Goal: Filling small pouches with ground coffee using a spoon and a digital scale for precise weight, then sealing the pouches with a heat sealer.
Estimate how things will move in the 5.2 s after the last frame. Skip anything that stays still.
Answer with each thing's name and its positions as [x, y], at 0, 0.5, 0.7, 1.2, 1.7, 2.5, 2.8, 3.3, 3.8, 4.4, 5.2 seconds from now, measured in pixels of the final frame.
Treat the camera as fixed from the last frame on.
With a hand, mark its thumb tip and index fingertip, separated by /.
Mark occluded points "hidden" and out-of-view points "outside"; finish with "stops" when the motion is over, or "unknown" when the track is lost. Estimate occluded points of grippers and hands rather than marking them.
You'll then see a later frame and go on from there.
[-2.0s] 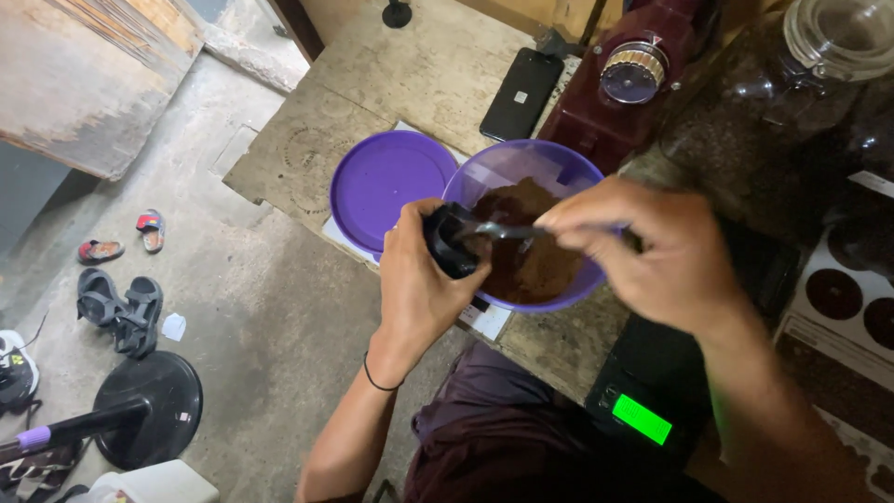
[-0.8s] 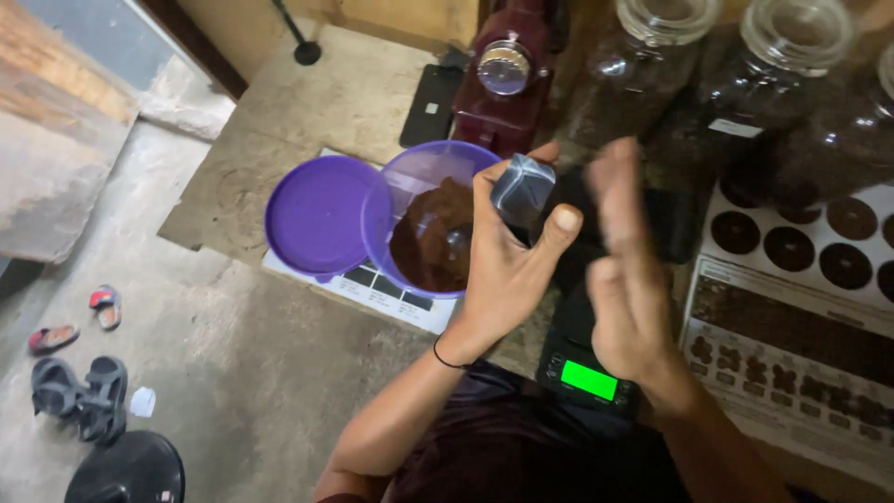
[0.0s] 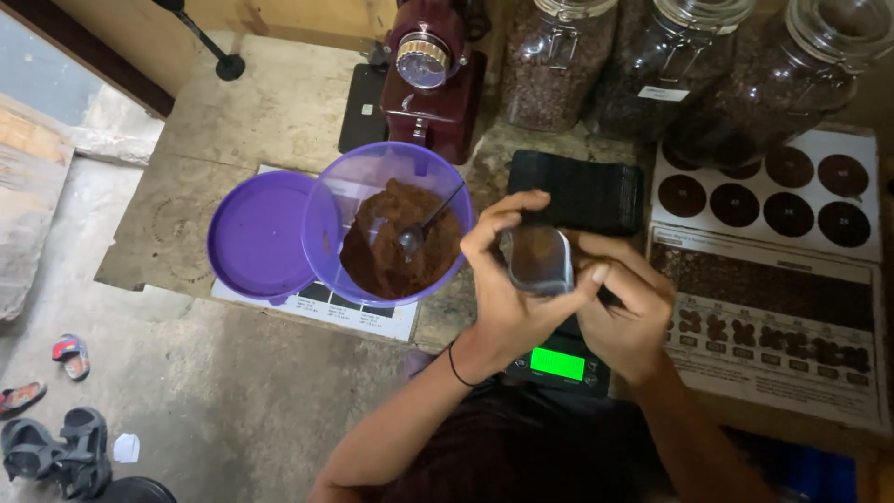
metal spoon with dark handle: [433, 218] [433, 218] [418, 223] [384, 227] [381, 213] [390, 180] [327, 265] [399, 234] [406, 231] [415, 228] [415, 228]
black zip pouch: [538, 263] [347, 330] [297, 322] [300, 304] [297, 297] [297, 266] [298, 267] [279, 281] [334, 277] [573, 232] [611, 257]
left hand: [597, 271]/[517, 222] [403, 347]/[348, 277] [342, 334]/[296, 285] [336, 315]/[292, 258] [335, 311]/[289, 252] [329, 280]/[278, 240] [336, 280]/[281, 241] [328, 284]/[259, 254] [387, 289]/[339, 247] [583, 258]/[543, 193] [563, 260]/[569, 243]
right hand: [570, 262]/[564, 256] [462, 239]/[458, 240] [429, 214]/[429, 200] [387, 230]/[378, 221] [376, 200]/[369, 203] [399, 142]/[393, 144] [336, 250]/[313, 268] [382, 221]/[376, 218] [454, 198]/[441, 190] [599, 256]/[600, 256] [626, 272]/[642, 261]

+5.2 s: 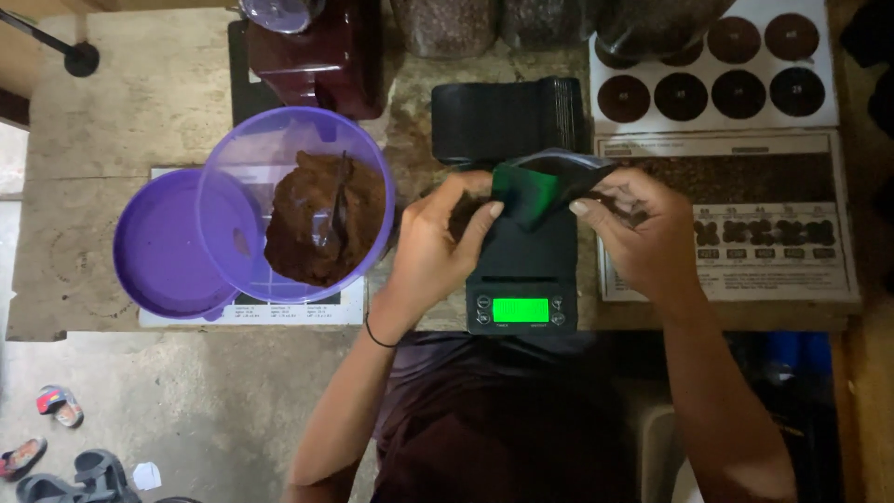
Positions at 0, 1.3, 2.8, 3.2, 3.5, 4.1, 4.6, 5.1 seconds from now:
metal spoon with dark handle: [337, 203] [337, 203] [338, 214] [273, 201] [317, 170] [316, 191] [291, 138] [255, 217]
black zip pouch: [548, 189] [533, 202] [226, 327] [225, 321] [227, 318] [194, 302] [196, 273] [190, 289]
left hand: [494, 205]/[495, 185] [585, 245]/[514, 147] [268, 344]/[225, 302] [272, 336]/[218, 295] [275, 336]/[208, 295] [247, 309]/[168, 278] [243, 276]/[170, 262] [241, 290]/[166, 270]
right hand: [570, 200]/[585, 184] [562, 235]/[570, 215] [347, 195]/[345, 185] [246, 206]/[243, 203] [299, 162]/[297, 178] [285, 173]/[285, 185] [255, 95]/[254, 105] [230, 191]/[222, 204]

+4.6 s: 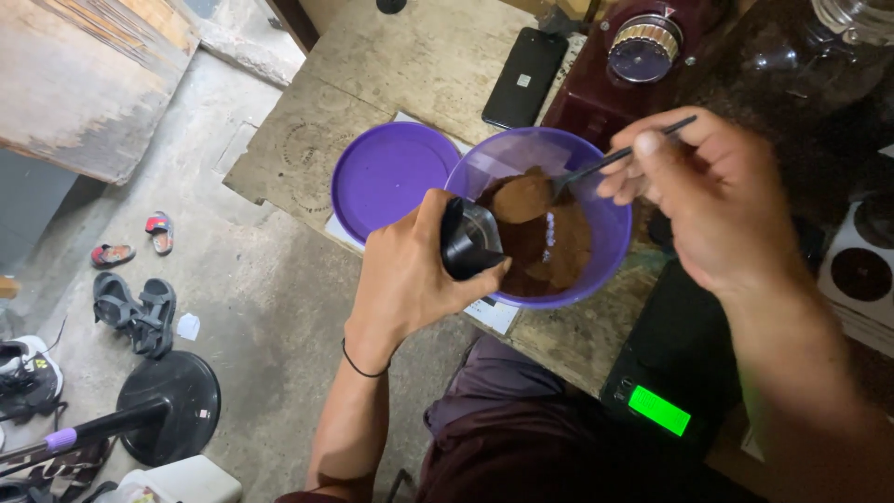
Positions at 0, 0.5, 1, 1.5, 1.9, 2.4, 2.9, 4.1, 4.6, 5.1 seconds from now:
metal spoon with dark handle: [591, 169] [541, 221] [532, 244] [570, 246] stops
black zip pouch: [471, 239] [459, 249] [456, 283] [583, 318] [747, 319] [764, 317] [750, 319] [771, 321] [764, 364] [810, 417]
left hand: [507, 263]/[454, 219] [499, 273]/[448, 223] [515, 310]/[463, 244] [676, 372]/[602, 292] [773, 343]/[775, 281] [753, 313]/[758, 313] [710, 298]/[735, 280] [799, 345]/[826, 290] [848, 363]/[853, 347] outside
right hand: [638, 141]/[619, 143] [605, 215]/[591, 221] [552, 248]/[534, 249] [655, 379]/[657, 351] [798, 343]/[807, 333] [826, 340]/[828, 345] [856, 362]/[813, 359] [820, 352]/[833, 336] [842, 364]/[852, 374] outside

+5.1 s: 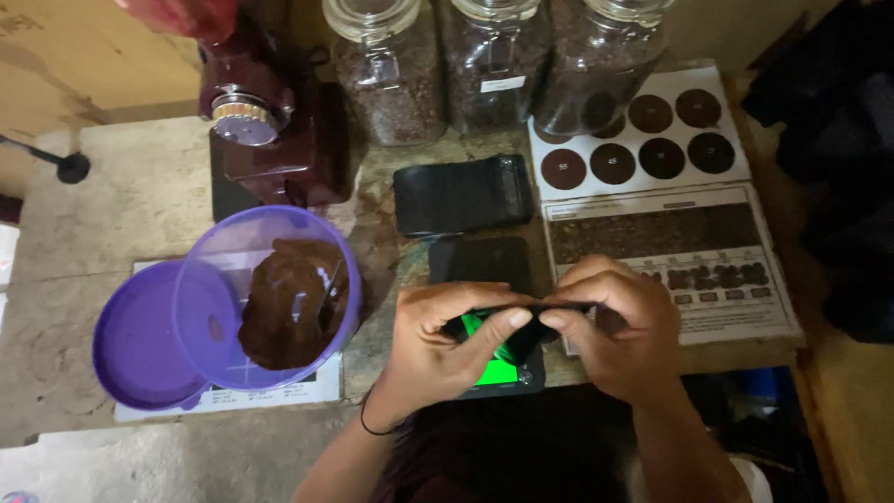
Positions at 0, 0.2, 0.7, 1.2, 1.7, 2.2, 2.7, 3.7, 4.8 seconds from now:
black zip pouch: [525, 327] [558, 307] [652, 202] [714, 73] [701, 67] [707, 70] stops
left hand: [529, 309]/[529, 305] [561, 283]/[566, 278] [670, 187]/[683, 169] [716, 117]/[678, 76] [720, 117]/[691, 59] [692, 136]/[664, 78] [515, 205]/[525, 186] [441, 192]/[430, 156] [496, 192]/[479, 178]
right hand: [540, 310]/[548, 302] [585, 291]/[602, 285] [624, 231]/[662, 197] [694, 102]/[746, 72] [695, 98]/[746, 63] [703, 106]/[773, 65] [600, 173]/[578, 174] [468, 209]/[464, 152] [491, 173]/[488, 184]

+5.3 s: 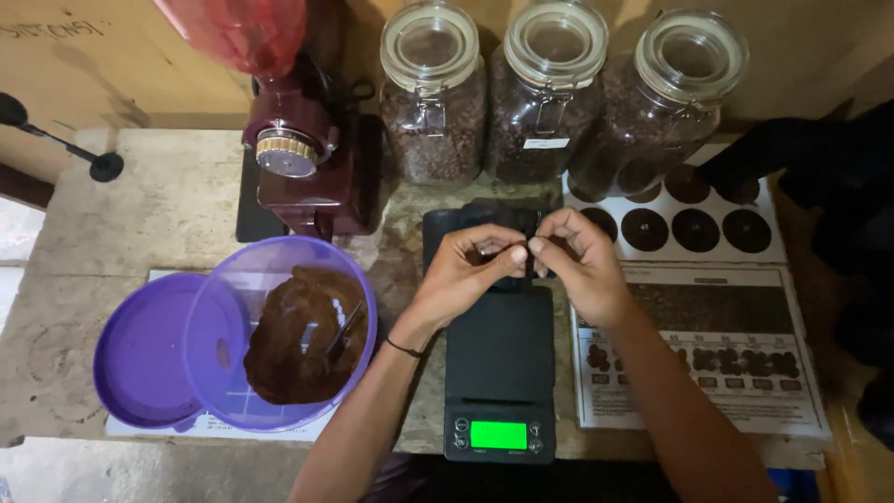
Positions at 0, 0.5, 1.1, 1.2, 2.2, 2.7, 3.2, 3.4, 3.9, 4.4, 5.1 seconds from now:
black zip pouch: [500, 235] [503, 235] [502, 228] [502, 227] [490, 220] [470, 237] [464, 240] [460, 237] [462, 234] [466, 231] [472, 233]
left hand: [530, 251]/[531, 242] [527, 255]/[528, 244] [525, 256]/[528, 242] [527, 257]/[528, 244] [524, 250]/[524, 242] [519, 258]/[515, 269] [515, 254]/[505, 269] [505, 256]/[497, 272] [501, 254]/[489, 274] stops
right hand: [535, 240]/[539, 239] [528, 263]/[540, 253] [534, 256]/[538, 253] [534, 255]/[539, 254] [537, 252]/[542, 256] [530, 264]/[533, 268] [531, 260]/[534, 265] [525, 255]/[524, 261] [524, 259]/[526, 260] [520, 256]/[512, 256] [531, 250]/[528, 249]

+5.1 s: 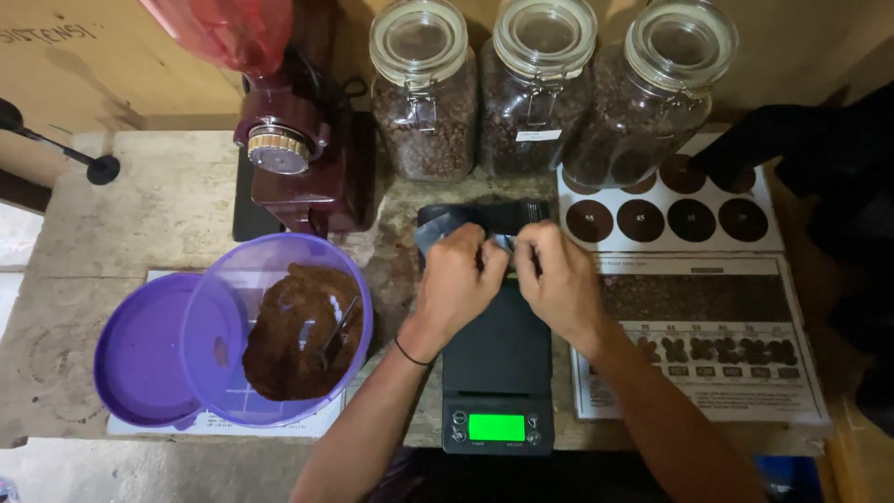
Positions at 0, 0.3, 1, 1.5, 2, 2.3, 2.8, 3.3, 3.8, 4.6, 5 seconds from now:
black zip pouch: [468, 228] [470, 223] [529, 209] [523, 205] [523, 212] [530, 213] [527, 218] [536, 212] [539, 209] [564, 224] [568, 227]
left hand: [489, 244]/[481, 263] [497, 250]/[488, 270] [454, 206]/[452, 190] [463, 216]/[447, 182] [454, 205]/[454, 211] [451, 206]/[457, 213] [451, 205]/[459, 217] [460, 207]/[464, 218] [447, 205]/[462, 226] [487, 229]/[496, 215] [490, 230]/[497, 210]
right hand: [524, 242]/[521, 241] [522, 246]/[513, 254] [563, 222]/[565, 216] [553, 223]/[556, 213] [561, 223]/[561, 215] [564, 223]/[566, 206] [563, 226]/[564, 210] [574, 225]/[576, 210] [578, 236]/[581, 210] [608, 236]/[601, 203] [613, 238]/[606, 200]

